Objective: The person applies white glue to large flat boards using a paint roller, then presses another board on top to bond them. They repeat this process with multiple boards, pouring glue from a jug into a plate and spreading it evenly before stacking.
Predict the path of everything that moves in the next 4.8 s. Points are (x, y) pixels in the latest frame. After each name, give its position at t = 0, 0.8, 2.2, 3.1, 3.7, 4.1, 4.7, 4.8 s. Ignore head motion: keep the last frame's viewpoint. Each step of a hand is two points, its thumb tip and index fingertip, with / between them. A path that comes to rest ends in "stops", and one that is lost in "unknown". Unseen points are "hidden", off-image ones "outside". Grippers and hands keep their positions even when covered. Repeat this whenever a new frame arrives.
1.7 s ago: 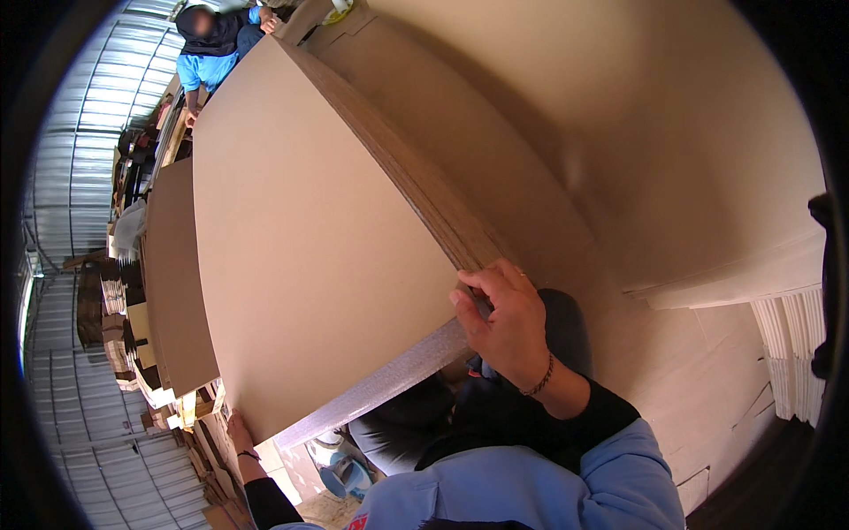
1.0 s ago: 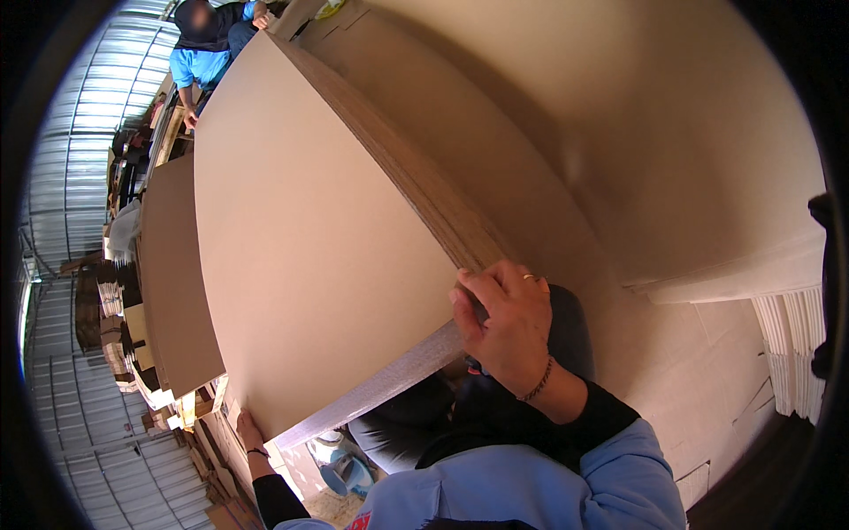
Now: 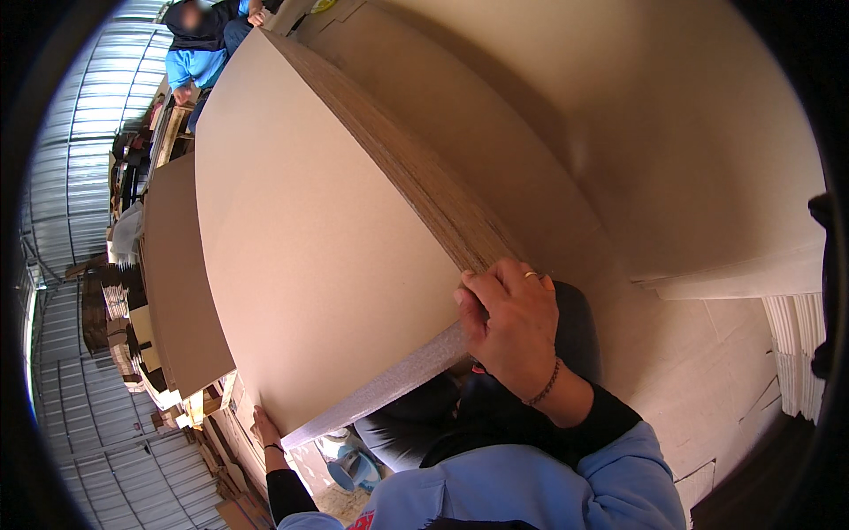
large brown cardboard sheet: (308, 232) (294, 217) (294, 217) hidden hidden hidden hidden hidden
large brown cardboard sheet: (670, 109) (670, 109) outside (270, 202) (299, 173) stops
blue-grey jug with handle: (341, 454) (341, 454) (341, 454) (341, 454) (341, 454) (341, 454) (354, 465) (353, 467)
left hand: (254, 402)/(263, 406) (450, 311)/(390, 239) (345, 389)/(301, 341) (286, 415)/(271, 404) (354, 468)/(350, 468) (404, 461)/(411, 463) (400, 463)/(395, 462) (400, 464)/(395, 464)
right hand: (469, 296)/(471, 283) (476, 261)/(466, 253) (761, 211)/(788, 205) (264, 415)/(228, 423) (350, 411)/(307, 397) (317, 386)/(290, 362) (311, 370)/(303, 348) (311, 375)/(303, 353)

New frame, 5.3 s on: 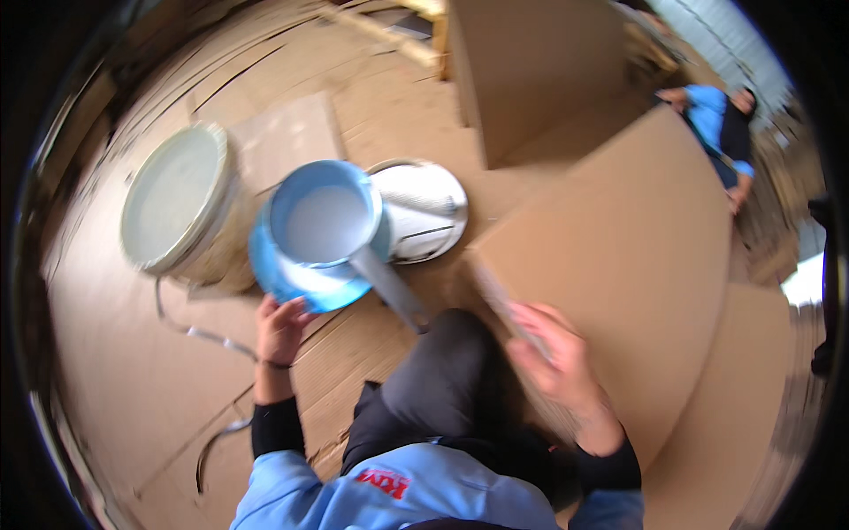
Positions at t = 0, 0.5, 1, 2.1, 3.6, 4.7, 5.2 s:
blue plastic plate: (318, 254) (599, 296) (667, 312) (636, 252) (622, 267) (554, 235) (333, 273)
blue-grey jug with handle: (326, 216) (674, 291) (737, 332) (719, 219) (722, 253) (613, 206) (311, 251)
left hand: (297, 300)/(295, 287) (530, 303)/(538, 283) (616, 312)/(620, 298) (582, 297)/(577, 283) (585, 285)/(587, 278) (518, 265)/(514, 242) (314, 304)/(310, 292)
right hand: (517, 347)/(522, 311) (653, 369)/(645, 383) (745, 371)/(730, 378) (718, 232)/(721, 238) (715, 263)/(719, 267) (663, 318)/(658, 321) (340, 302)/(351, 304)

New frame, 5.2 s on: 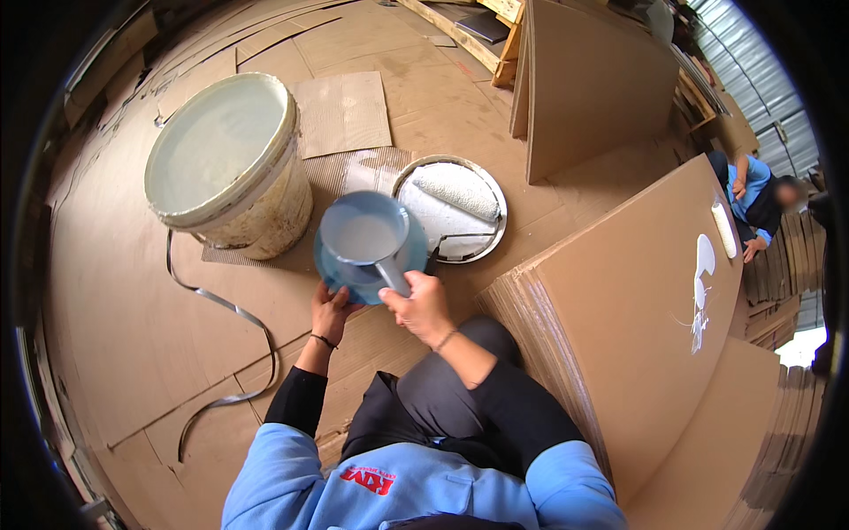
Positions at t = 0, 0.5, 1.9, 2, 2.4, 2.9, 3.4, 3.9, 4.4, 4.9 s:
blue plastic plate: (369, 258) (346, 269) (351, 259) stops
blue-grey jug with handle: (363, 233) (352, 250) stops
white paint roller with black handle: (454, 209) (458, 214) (703, 370) (699, 384) (709, 323) (701, 291) (661, 444) (714, 332) (689, 412) (717, 358)
left hand: (345, 287)/(341, 273) (325, 309)/(325, 301) (476, 319)/(477, 286) (526, 310)/(532, 280) (525, 317)/(529, 291) (524, 316)/(533, 292) unknown
right hand: (382, 291)/(392, 295) (415, 279)/(427, 275) (651, 449)/(647, 456) (651, 450)/(649, 448) (686, 362)/(689, 358) (687, 348)/(691, 339) (589, 527)/(601, 515) (691, 371)/(695, 364) (634, 487)/(644, 478) (692, 401)/(694, 396)

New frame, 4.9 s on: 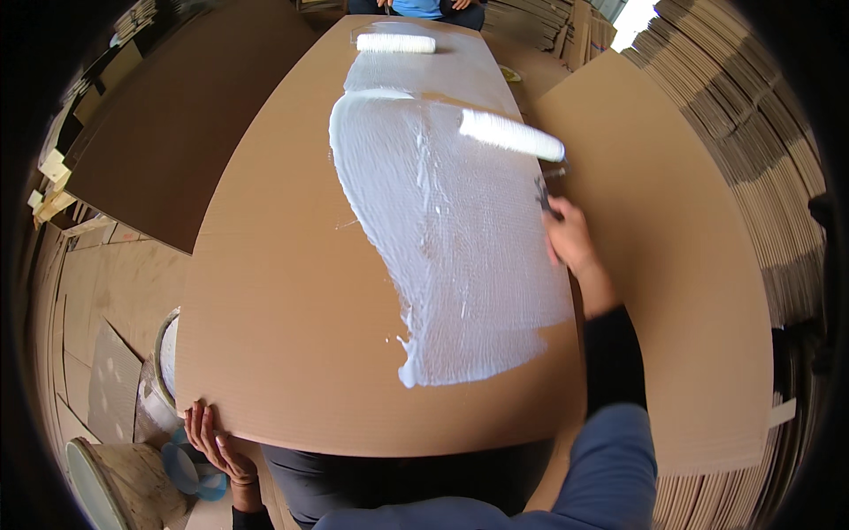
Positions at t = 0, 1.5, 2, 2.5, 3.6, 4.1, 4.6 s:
white paint roller with black handle: (520, 142) (462, 93) (469, 325) (463, 363) (210, 312) (268, 120) (171, 286)
left hand: (220, 437)/(205, 406) (221, 438)/(213, 411) (222, 431)/(210, 396) (279, 453)/(260, 460) unknown
right hand: (545, 216)/(545, 204) (445, 142)/(460, 120) (576, 475)/(579, 415) (579, 488)/(599, 457) (281, 448)/(258, 419) (275, 159)/(275, 136) (224, 368)/(200, 334)

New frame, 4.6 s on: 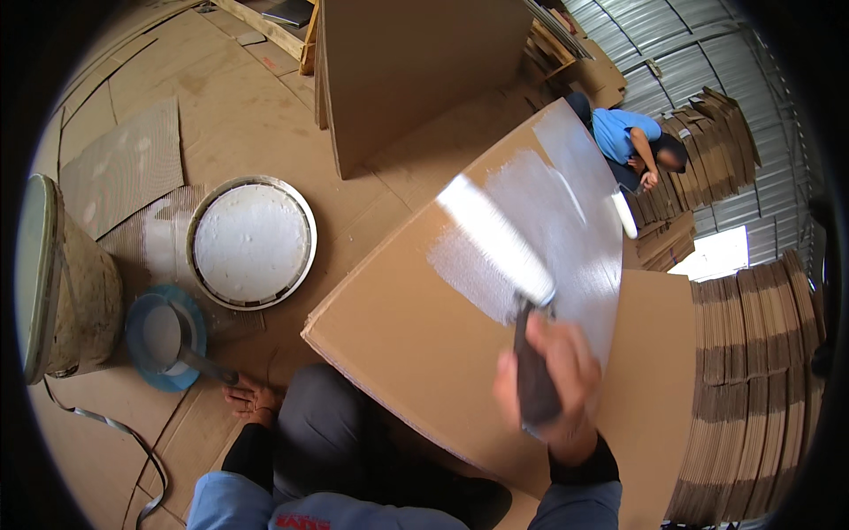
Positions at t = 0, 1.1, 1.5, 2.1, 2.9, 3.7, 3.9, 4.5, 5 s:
white paint roller with black handle: (504, 252) (522, 223) (422, 437) (428, 421) (562, 346) (556, 420) (549, 416) (565, 154) (555, 145)
left hand: (262, 398)/(229, 373) (269, 410)/(227, 382) (255, 433)/(208, 416) unknown
right hand: (512, 359)/(536, 328) (466, 274)/(491, 260) outside outside (501, 446)/(521, 433) outside/(591, 520) outside/(602, 525) (563, 174)/(576, 167) (560, 167)/(571, 158)

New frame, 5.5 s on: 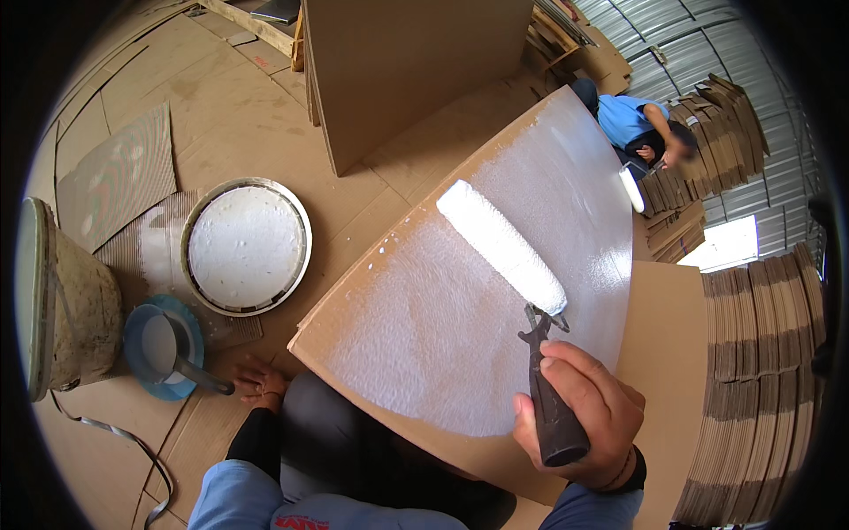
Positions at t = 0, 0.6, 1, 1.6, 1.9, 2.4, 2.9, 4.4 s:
white paint roller with black handle: (511, 260) (534, 158) (444, 338) (368, 415) (397, 335) (413, 356) (438, 295) (559, 433)
left hand: (295, 382)/(247, 361) (298, 374)/(256, 355) (280, 361)/(255, 348) (254, 431)/(200, 406) (260, 440)/(208, 409) (266, 448)/(215, 416) (264, 443)/(211, 411) (293, 418)/(267, 392)
right hand: (545, 389)/(560, 354) (529, 204)/(542, 190) (465, 477)/(483, 452) outside (468, 422)/(477, 405) outside/(580, 525) (532, 447)/(552, 414) (676, 456)/(670, 459)

